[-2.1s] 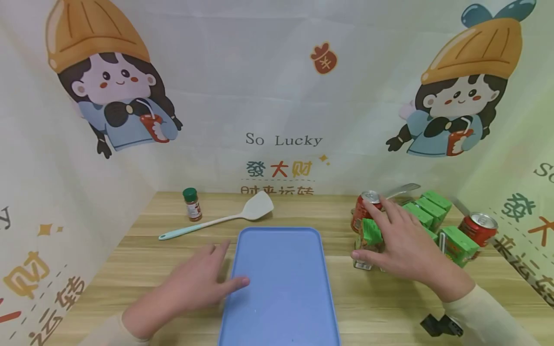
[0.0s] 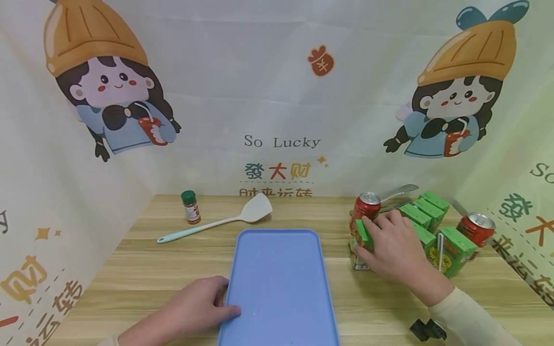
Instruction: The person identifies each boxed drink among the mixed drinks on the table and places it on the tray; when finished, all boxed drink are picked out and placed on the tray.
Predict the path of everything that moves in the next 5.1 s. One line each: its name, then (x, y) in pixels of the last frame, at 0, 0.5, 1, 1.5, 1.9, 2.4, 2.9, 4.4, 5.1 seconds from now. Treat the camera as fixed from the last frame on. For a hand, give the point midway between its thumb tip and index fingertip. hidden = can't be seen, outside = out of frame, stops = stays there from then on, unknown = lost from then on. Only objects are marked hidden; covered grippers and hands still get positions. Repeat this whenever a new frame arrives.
green and brown drink carton: (360, 243) (357, 243) (354, 243) (352, 244) (351, 245) (351, 245) (351, 245) (292, 235) (265, 234)
right hand: (347, 228) (346, 227) (345, 226) (344, 226) (343, 227) (341, 227) (338, 228) (284, 219) (257, 217)

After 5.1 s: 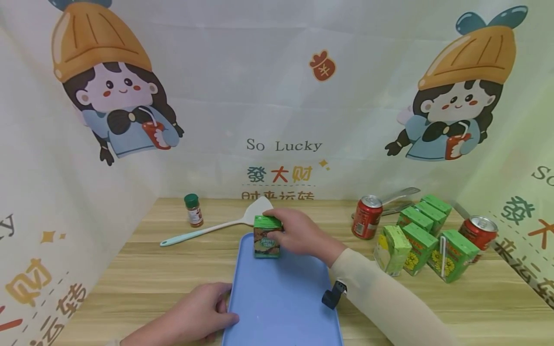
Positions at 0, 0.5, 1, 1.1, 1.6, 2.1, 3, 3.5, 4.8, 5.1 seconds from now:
right hand: (259, 220) (253, 218) (251, 218) (251, 218) (253, 219) (276, 221) (318, 222) (347, 223) (376, 240) (374, 238)

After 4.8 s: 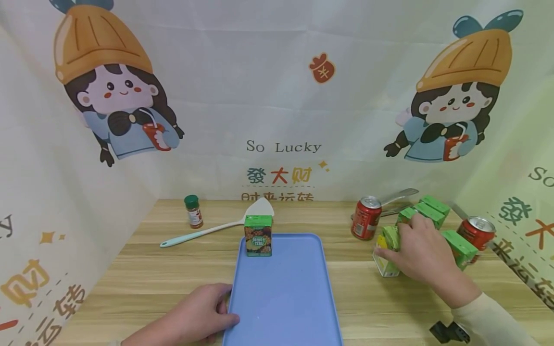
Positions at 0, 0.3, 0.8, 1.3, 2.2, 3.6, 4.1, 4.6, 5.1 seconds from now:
pale green and yellow drink carton: (387, 251) (385, 251) (379, 251) (377, 250) (361, 248) (288, 255) (272, 257) (260, 259) (256, 257)
right hand: (375, 240) (374, 238) (366, 237) (363, 235) (345, 231) (276, 240) (260, 241) (251, 243) (248, 241)

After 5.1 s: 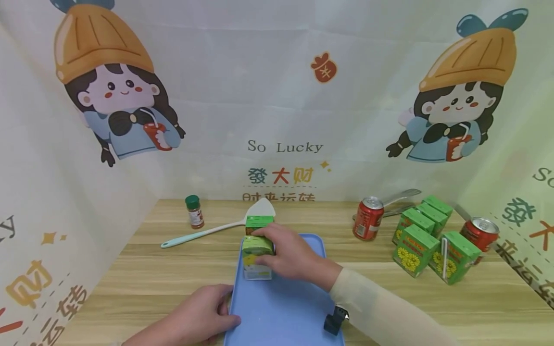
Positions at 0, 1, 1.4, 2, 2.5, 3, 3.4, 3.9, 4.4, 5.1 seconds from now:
right hand: (249, 242) (265, 239) (294, 235) (334, 230) (364, 231) (384, 230) (393, 231) (396, 234) (398, 234) (400, 234)

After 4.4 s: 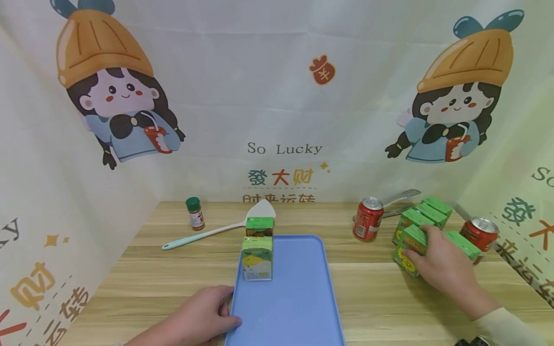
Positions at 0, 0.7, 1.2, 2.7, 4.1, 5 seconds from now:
green chrysanthemum tea carton: (412, 250) (412, 250) (412, 250) (326, 262) (263, 285) (256, 286)
right hand: (398, 235) (400, 235) (399, 233) (313, 248) (255, 269) (247, 271)

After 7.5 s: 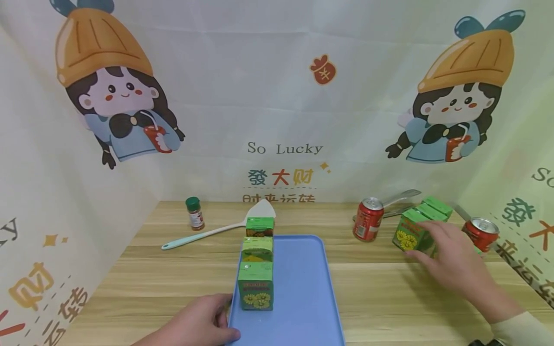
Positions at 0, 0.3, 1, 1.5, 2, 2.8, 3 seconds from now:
green chrysanthemum tea carton with straw: (452, 258) (452, 258) (449, 258) (450, 259) (452, 259) (434, 262) (425, 261)
right hand: (394, 233) (407, 234) (427, 235) (431, 238) (433, 239) (417, 239) (410, 239)

